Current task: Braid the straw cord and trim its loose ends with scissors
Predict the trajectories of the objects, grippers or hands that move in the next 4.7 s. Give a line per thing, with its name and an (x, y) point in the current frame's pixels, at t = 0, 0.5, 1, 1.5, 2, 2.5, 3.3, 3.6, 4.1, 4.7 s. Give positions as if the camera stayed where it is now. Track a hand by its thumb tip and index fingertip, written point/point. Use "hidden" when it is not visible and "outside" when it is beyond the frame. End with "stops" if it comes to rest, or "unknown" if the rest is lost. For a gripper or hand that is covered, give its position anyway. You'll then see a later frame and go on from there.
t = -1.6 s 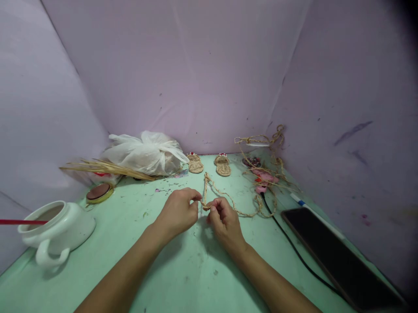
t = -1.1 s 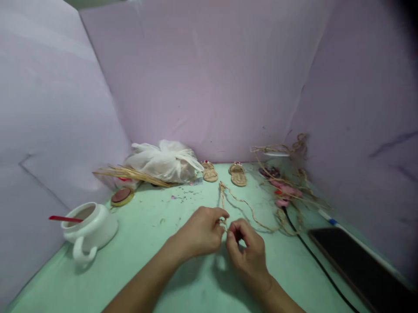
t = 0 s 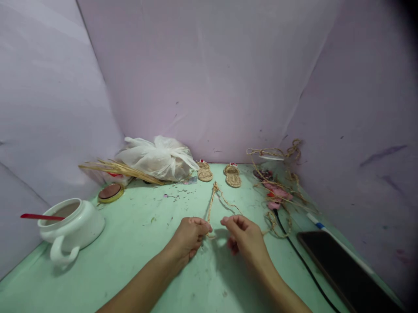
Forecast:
left hand: (213, 226)/(209, 229) (213, 226)/(208, 230) (213, 227)/(209, 230) (212, 228)/(208, 231) (204, 251)/(204, 250) (204, 252)/(200, 251) (204, 246)/(200, 246) (209, 241)/(205, 245) (205, 243)/(204, 245) (205, 251)/(204, 253)
right hand: (225, 217)/(227, 226) (206, 238)/(211, 238) (210, 237)/(209, 235) (213, 239)/(207, 232) (209, 247)/(209, 244) (217, 247)/(211, 250) (218, 247)/(212, 252) (217, 246)/(210, 252) (224, 246)/(213, 248) (215, 246)/(209, 251)

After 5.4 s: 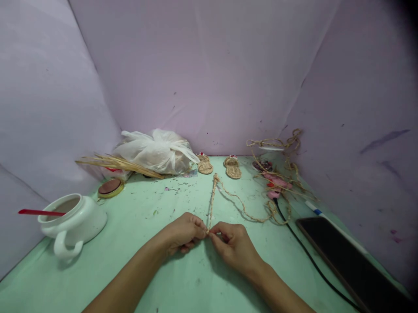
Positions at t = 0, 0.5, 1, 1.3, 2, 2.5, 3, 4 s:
braided straw cord: (212, 203) (211, 203) (210, 202) (209, 205) (216, 194) (202, 216) (213, 220) (192, 195)
left hand: (205, 237)/(205, 236) (205, 232)/(205, 237) (202, 229)/(203, 236) (193, 210)/(187, 227) (181, 202)/(181, 211) (203, 208)/(202, 225) (206, 239)/(201, 246) (188, 190)/(188, 201)
right hand: (214, 234)/(210, 241) (216, 233)/(213, 238) (220, 224)/(214, 223) (237, 208)/(231, 203) (208, 168)/(209, 167) (204, 206)/(205, 208) (218, 197)/(228, 204) (225, 191)/(216, 208)

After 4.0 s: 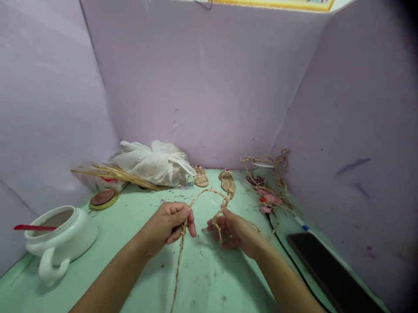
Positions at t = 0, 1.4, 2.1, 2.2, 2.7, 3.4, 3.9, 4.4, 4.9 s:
braided straw cord: (189, 209) (187, 216) (197, 232) (198, 233) (211, 223) (207, 221) stops
left hand: (188, 204)/(187, 215) (188, 211)/(188, 215) (196, 216)/(198, 223) (198, 218)/(200, 224) (199, 219)/(201, 226) (158, 179)/(155, 176) (148, 183)/(144, 179) (149, 185)/(147, 181) (147, 175)/(146, 171)
right hand: (222, 205)/(212, 222) (224, 204)/(213, 206) (204, 253)/(202, 252) (202, 255)/(203, 253) (208, 246)/(209, 247) stops

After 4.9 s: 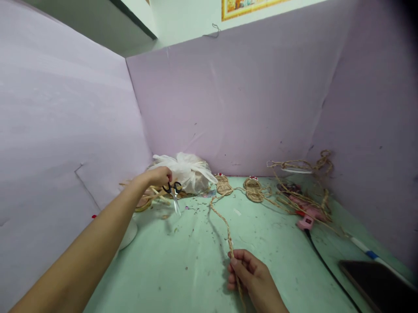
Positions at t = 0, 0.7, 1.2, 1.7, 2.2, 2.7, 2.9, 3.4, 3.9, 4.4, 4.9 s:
braided straw cord: (229, 233) (242, 231) (241, 231) (240, 232) (239, 233) (250, 232) (248, 232) (231, 237) (214, 253) (215, 251) (215, 247)
black-handled scissors: (174, 195) (202, 261) (191, 225) (193, 229) (183, 225) (196, 226) (100, 295) (210, 231) (198, 222) (198, 220) (195, 218)
left hand: (173, 183)/(173, 180) (182, 253)/(196, 252) (179, 231)/(193, 227) (189, 249)/(186, 245) (184, 242)/(186, 230) (204, 222)/(196, 205) outside/(107, 288) (225, 238)/(215, 227) (209, 225)/(202, 215) (208, 225)/(200, 215) (207, 222)/(199, 213)
right hand: (229, 254)/(231, 260) (240, 249)/(241, 249) (241, 248)/(241, 248) (239, 251)/(239, 249) (237, 250)/(237, 251) (249, 249)/(250, 250) (245, 249)/(244, 251) (234, 259)/(231, 247) (223, 279)/(219, 267) (222, 286)/(226, 284) (224, 267)/(224, 271)

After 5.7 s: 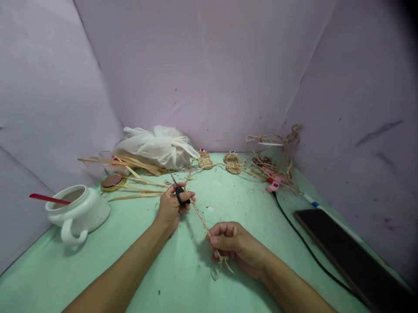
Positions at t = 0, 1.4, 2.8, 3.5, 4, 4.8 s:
braided straw cord: (201, 217) (209, 211) (225, 192) (220, 195) (211, 205) (205, 227)
black-handled scissors: (178, 190) (191, 197) (210, 212) (209, 212) (185, 195) (194, 195)
left hand: (193, 194)/(184, 185) (205, 202)/(197, 196) (200, 226)/(210, 201) (197, 223)/(209, 203) (198, 195)/(193, 194) (203, 205)/(198, 199)
right hand: (210, 243)/(211, 242) (213, 225)/(209, 227) (232, 206)/(227, 197) (229, 210)/(227, 213) (220, 220)/(215, 219) (200, 239)/(207, 236)

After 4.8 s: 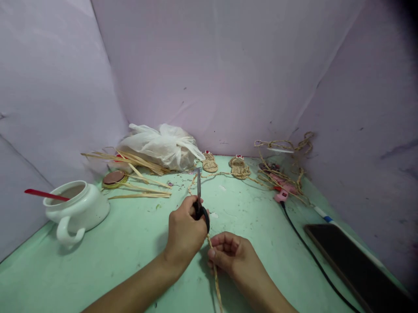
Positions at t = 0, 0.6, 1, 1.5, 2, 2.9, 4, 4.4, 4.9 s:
braided straw cord: (209, 237) (225, 213) (222, 211) (222, 212) (225, 215) (222, 213) (224, 214) (224, 214) (230, 212)
black-handled scissors: (199, 200) (207, 218) (211, 227) (211, 228) (208, 218) (212, 229) (202, 210) (206, 213) (208, 220)
left hand: (207, 212)/(202, 205) (206, 231)/(207, 217) (201, 244)/(210, 216) (196, 244)/(210, 220) (200, 234)/(209, 216) (199, 241)/(212, 225) (201, 223)/(207, 217) (201, 225)/(206, 222) (196, 235)/(208, 212)
right hand: (204, 250)/(211, 247) (228, 224)/(228, 222) (226, 227)/(224, 227) (226, 228)/(224, 228) (228, 225)/(226, 219) (227, 226)/(224, 222) (229, 227)/(228, 227) (229, 223)/(225, 222) (231, 222)/(232, 219)

